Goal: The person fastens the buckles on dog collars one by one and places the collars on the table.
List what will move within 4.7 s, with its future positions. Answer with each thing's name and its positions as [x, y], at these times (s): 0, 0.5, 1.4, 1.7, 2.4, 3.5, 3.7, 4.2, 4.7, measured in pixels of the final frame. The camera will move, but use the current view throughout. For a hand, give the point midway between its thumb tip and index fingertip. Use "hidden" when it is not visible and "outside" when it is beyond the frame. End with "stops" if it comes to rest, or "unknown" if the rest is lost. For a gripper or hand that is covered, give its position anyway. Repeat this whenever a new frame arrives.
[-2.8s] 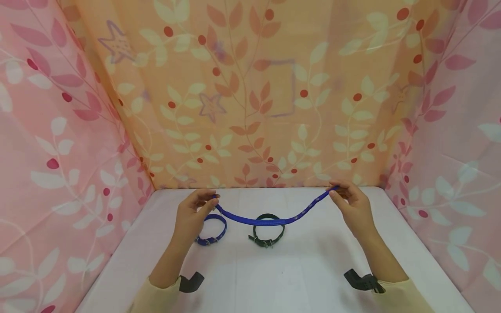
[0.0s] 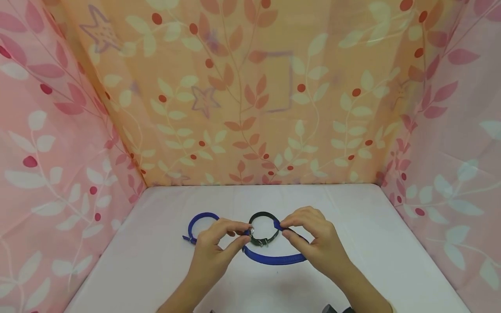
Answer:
large blue dog collar: [274, 253] [272, 256] [270, 263] [268, 261] [263, 247] [261, 246] [260, 249] [266, 255] [265, 253]
left hand: [249, 234] [252, 238] [259, 243] [260, 244] [244, 232] [246, 232] [246, 233] [252, 238] [251, 238]
right hand: [282, 232] [271, 243] [264, 250] [265, 249] [274, 244] [269, 242] [267, 243] [263, 245] [264, 247]

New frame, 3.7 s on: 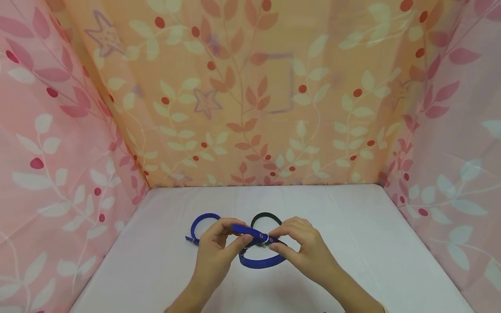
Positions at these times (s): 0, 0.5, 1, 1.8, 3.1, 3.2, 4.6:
left hand: [248, 233] [254, 238] [254, 238] [267, 245] [261, 240] stops
right hand: [269, 243] [265, 245] [266, 247] [278, 237] [278, 242] [276, 243] [267, 250]

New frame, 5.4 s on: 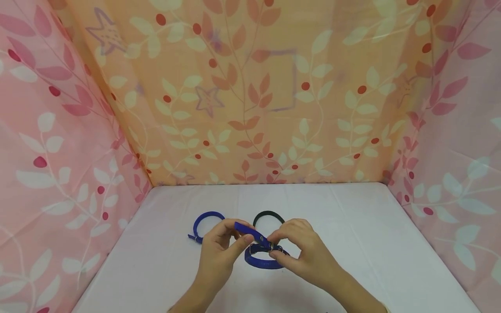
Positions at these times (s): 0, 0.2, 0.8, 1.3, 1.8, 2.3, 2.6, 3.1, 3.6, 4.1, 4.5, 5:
left hand: [250, 234] [252, 234] [265, 241] [268, 246] [270, 246] [264, 239] [268, 244] [265, 243] [266, 245] [268, 246] [265, 243] [251, 232]
right hand: [268, 249] [266, 254] [274, 245] [277, 239] [276, 240] [276, 240] [277, 240] [278, 241] [280, 248] stops

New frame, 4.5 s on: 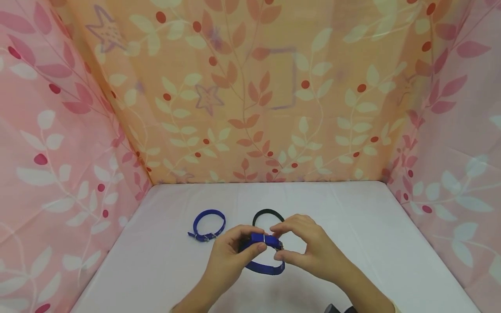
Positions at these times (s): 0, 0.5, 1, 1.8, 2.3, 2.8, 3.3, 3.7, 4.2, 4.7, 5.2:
large blue dog collar: [264, 252] [260, 243] [265, 238] [272, 227] [271, 228] [272, 228] [271, 225] [275, 226] [283, 222] [299, 222] [310, 223]
left hand: [264, 240] [251, 230] [247, 230] [250, 221] [252, 224] [254, 225] [254, 224] [258, 226] [267, 223] [283, 224] [296, 225]
right hand: [272, 245] [275, 245] [282, 236] [290, 233] [289, 235] [291, 227] [291, 225] [295, 224] [302, 220] [317, 219] [325, 222]

